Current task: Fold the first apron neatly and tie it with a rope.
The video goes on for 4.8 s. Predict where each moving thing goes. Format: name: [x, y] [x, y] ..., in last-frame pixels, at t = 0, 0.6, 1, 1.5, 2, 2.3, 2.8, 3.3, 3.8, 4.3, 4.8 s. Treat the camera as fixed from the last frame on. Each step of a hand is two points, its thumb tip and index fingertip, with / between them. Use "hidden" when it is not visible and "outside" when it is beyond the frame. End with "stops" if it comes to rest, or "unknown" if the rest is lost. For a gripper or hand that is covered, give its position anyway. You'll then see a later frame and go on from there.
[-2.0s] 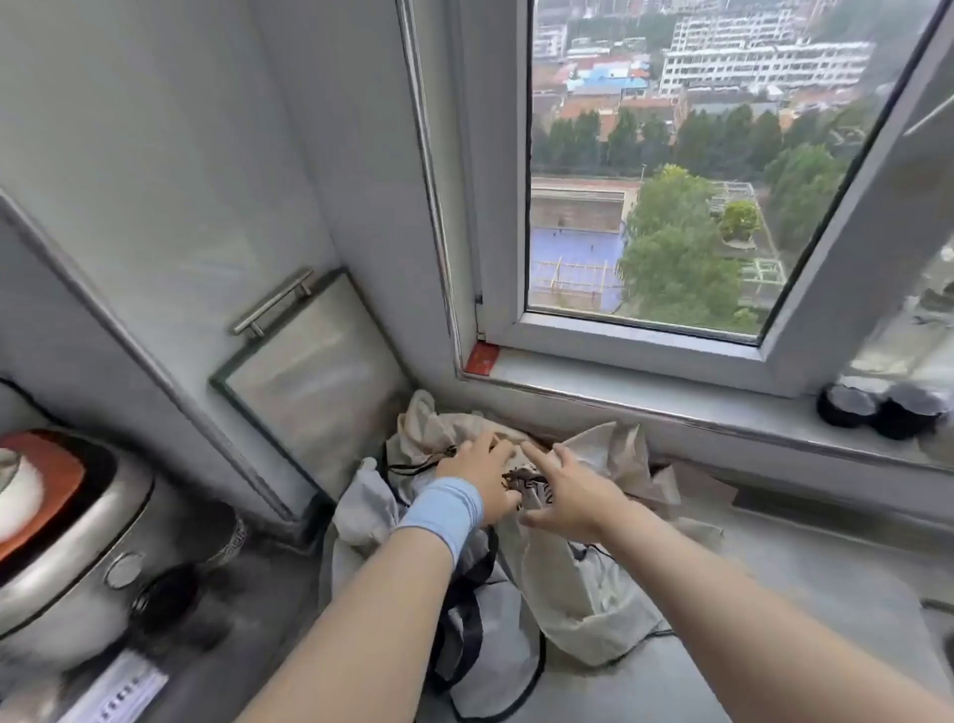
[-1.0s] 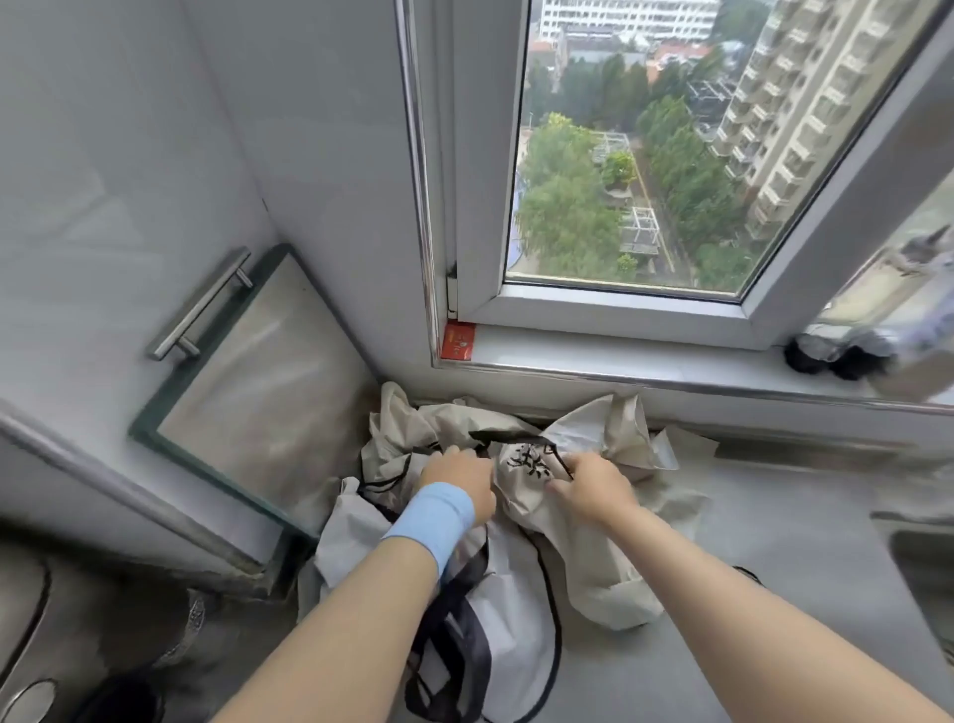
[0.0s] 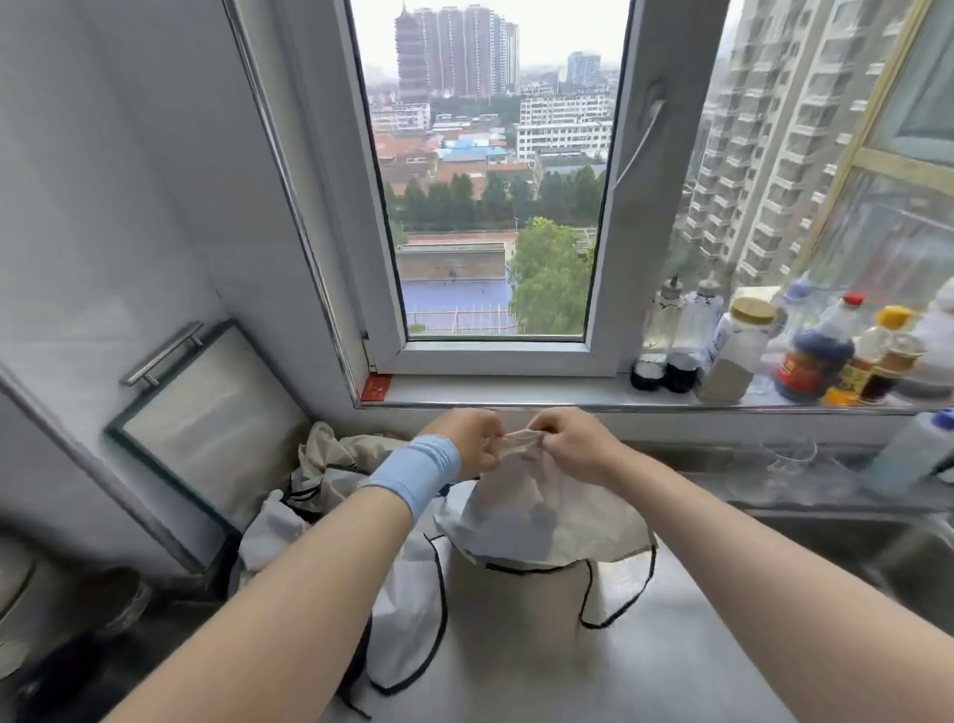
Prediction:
beige printed apron with black straps: [540, 510] [574, 575] [551, 661] outside outside outside [577, 679] [560, 537] [561, 599] [543, 612] [570, 630]
left hand: [496, 458]/[502, 444] [490, 494]/[466, 500] [447, 471]/[439, 450] [448, 654]/[452, 553] outside/[324, 707] outside [474, 415]/[457, 401] [497, 412]/[484, 383] [502, 531]/[485, 535] outside/[509, 718] outside
right hand: [546, 441]/[522, 444] [545, 470]/[553, 492] [519, 474]/[491, 492] [551, 582]/[518, 630] outside outside [652, 439]/[679, 463] [579, 410]/[586, 398] [538, 520]/[529, 488] [546, 672]/[542, 674] outside

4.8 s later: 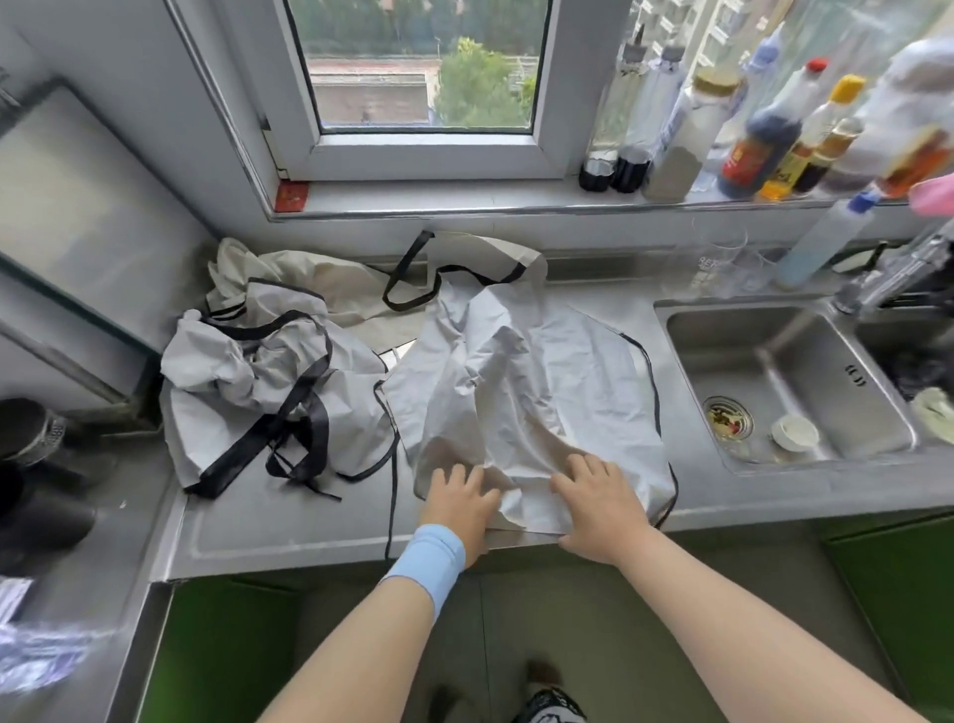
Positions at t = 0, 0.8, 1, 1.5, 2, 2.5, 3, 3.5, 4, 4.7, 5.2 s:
beige printed apron with black straps: [522, 405] [568, 480] [581, 486] [540, 439] [526, 417] [535, 398] [552, 412] [550, 449] [539, 428] [516, 387] [516, 400]
left hand: [484, 544]/[492, 491] [473, 595]/[458, 596] [481, 503]/[483, 503] [469, 426]/[461, 391] [460, 335]/[464, 321] [461, 322]/[470, 330] [500, 364]/[503, 370] [492, 358]/[500, 355] [478, 365]/[468, 328] [457, 338]/[443, 308] [376, 371]/[365, 372]
right hand: [564, 535]/[559, 494] [638, 551]/[641, 558] [593, 494]/[571, 482] [525, 414]/[503, 381] [508, 349]/[496, 335] [529, 318]/[500, 296] [547, 325]/[551, 339] [567, 360]/[549, 360] [539, 355]/[538, 319] [505, 337]/[497, 307] [456, 391]/[458, 376]

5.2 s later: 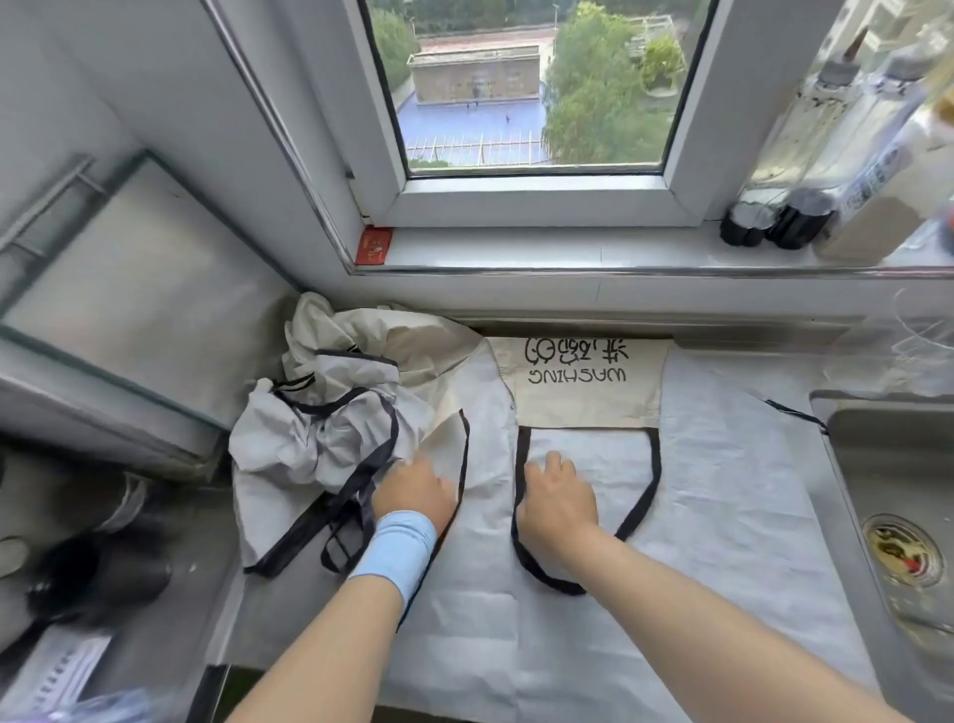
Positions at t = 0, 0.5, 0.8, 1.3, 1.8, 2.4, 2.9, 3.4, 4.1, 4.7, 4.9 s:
beige printed apron with black straps: [604, 529] [571, 554] [563, 566] [600, 592] [668, 566] [640, 576] [569, 628] [617, 680] [632, 570] [630, 545] [632, 537]
left hand: [439, 473]/[427, 467] [377, 510]/[384, 493] [408, 573]/[398, 555] [481, 550]/[483, 492] [647, 558]/[640, 553] [458, 612]/[451, 594] [374, 701]/[360, 687] outside/[550, 697] [551, 552]/[547, 508] [570, 448]/[575, 413] [608, 427]/[605, 381]
right hand: [530, 500]/[534, 476] [509, 571]/[508, 563] [509, 602]/[495, 552] [484, 495]/[470, 524] [657, 556]/[636, 557] [526, 572]/[504, 556] outside [538, 675]/[553, 687] [612, 557]/[596, 534] [614, 447]/[614, 453] [608, 419]/[609, 423]

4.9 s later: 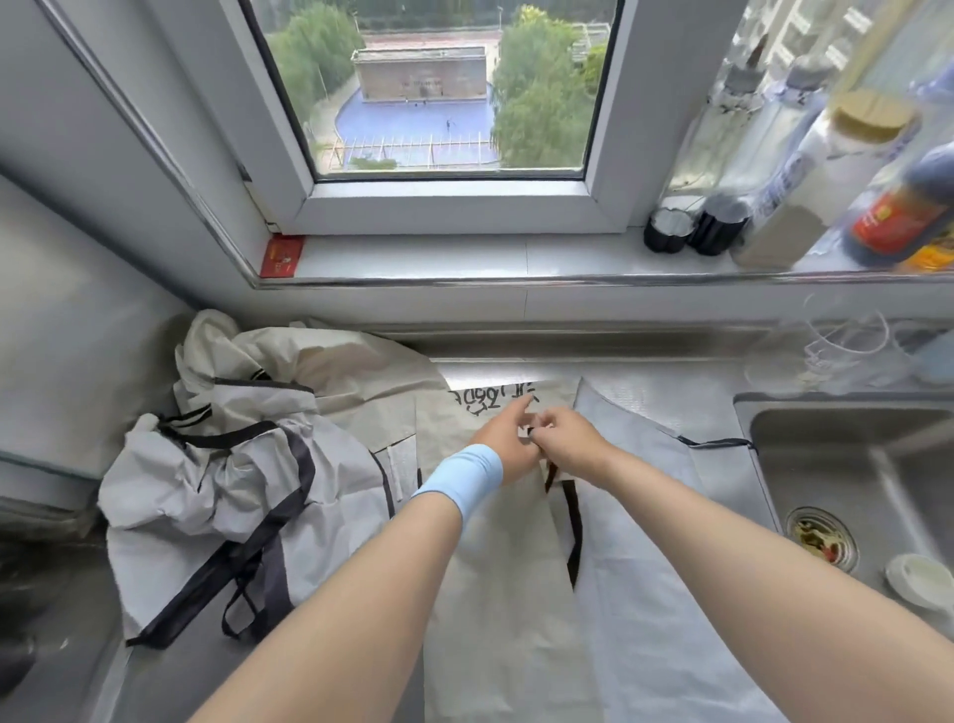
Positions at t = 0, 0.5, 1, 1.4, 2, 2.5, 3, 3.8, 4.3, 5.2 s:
beige printed apron with black straps: [566, 559] [563, 539] [551, 527] [548, 532] [536, 525] [549, 554] [556, 560] [477, 573] [472, 578] [469, 532]
left hand: [540, 444]/[538, 394] [554, 433]/[557, 433] [469, 324]/[462, 310] [454, 420]/[455, 400] [484, 477]/[470, 429] [543, 507]/[545, 465] [589, 592]/[588, 527] [408, 635]/[425, 595] [479, 523]/[487, 498] [352, 400]/[348, 386]
right hand: [541, 435]/[541, 439] [548, 330]/[561, 349] [506, 396]/[508, 414] [524, 408]/[526, 391] [493, 477]/[494, 426] [611, 512]/[610, 467] [646, 540]/[693, 527] [472, 604]/[438, 589] [543, 493]/[572, 449] [509, 413]/[481, 408]

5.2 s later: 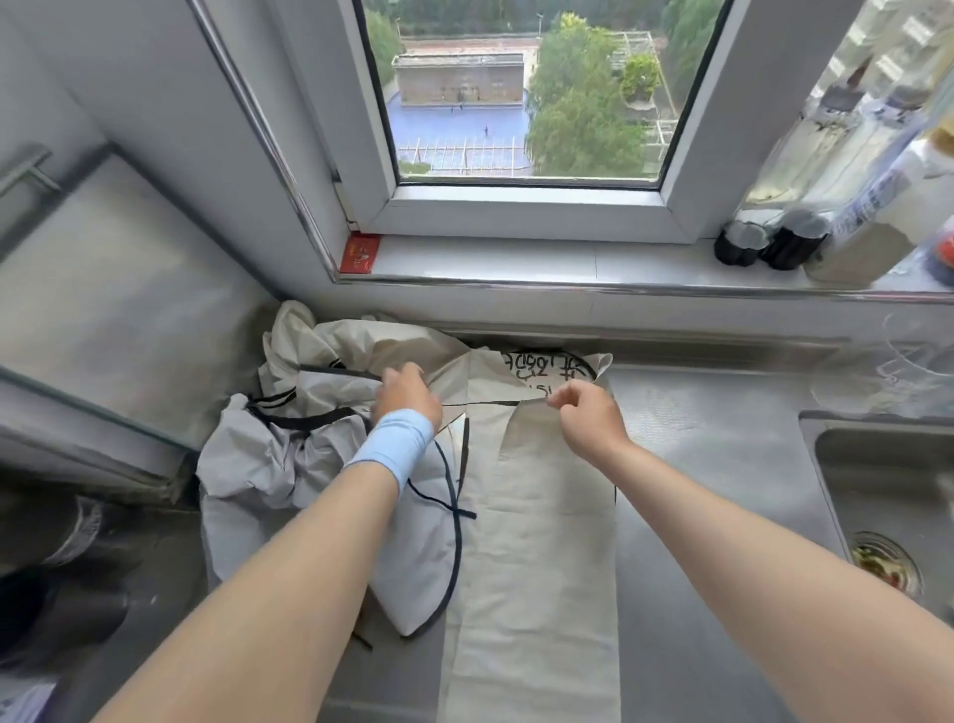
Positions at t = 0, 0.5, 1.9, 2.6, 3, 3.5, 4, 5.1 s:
beige printed apron with black straps: [534, 529] [568, 546] [581, 482] [577, 507] [569, 509] [582, 548] [584, 570] [598, 560]
left hand: [424, 394]/[419, 381] [540, 522]/[546, 500] [621, 355]/[622, 353] [545, 492]/[519, 448] [525, 466]/[504, 421] [536, 579]/[535, 531] outside/[560, 662] [543, 492]/[542, 464]
right hand: [575, 416]/[548, 409] [599, 505]/[584, 478] [622, 395]/[627, 376] [593, 408]/[606, 372] [570, 487]/[580, 444] [577, 567]/[583, 522] outside/[601, 691] [649, 494]/[642, 491]

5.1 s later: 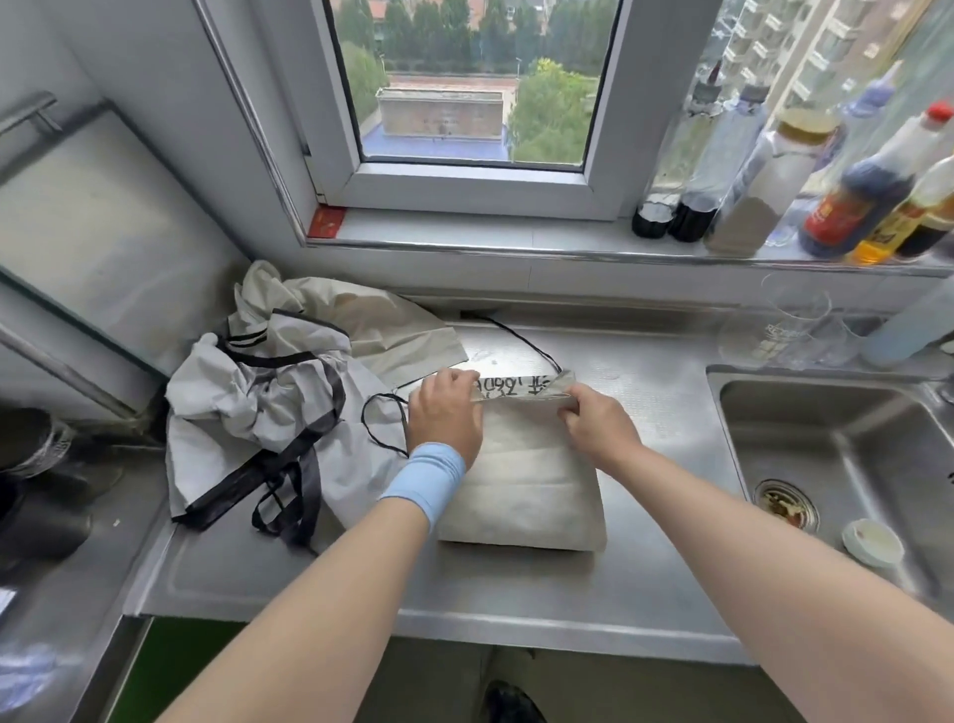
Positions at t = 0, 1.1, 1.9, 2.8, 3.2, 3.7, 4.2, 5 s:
beige printed apron with black straps: [522, 465] [505, 448] [502, 445] [489, 450] [489, 446] [492, 446] [497, 433] [497, 460]
left hand: [475, 406]/[476, 385] [474, 518]/[474, 481] [484, 542]/[480, 481] [431, 433]/[418, 437] [492, 468]/[487, 445] [462, 461]/[450, 425] [439, 426]/[431, 425] [503, 502]/[496, 447]
right hand: [565, 411]/[560, 410] [524, 490]/[531, 456] [572, 519]/[543, 490] [538, 418]/[552, 383] [502, 444]/[501, 414] [544, 477]/[519, 419] [552, 402]/[571, 423] [582, 480]/[580, 463]

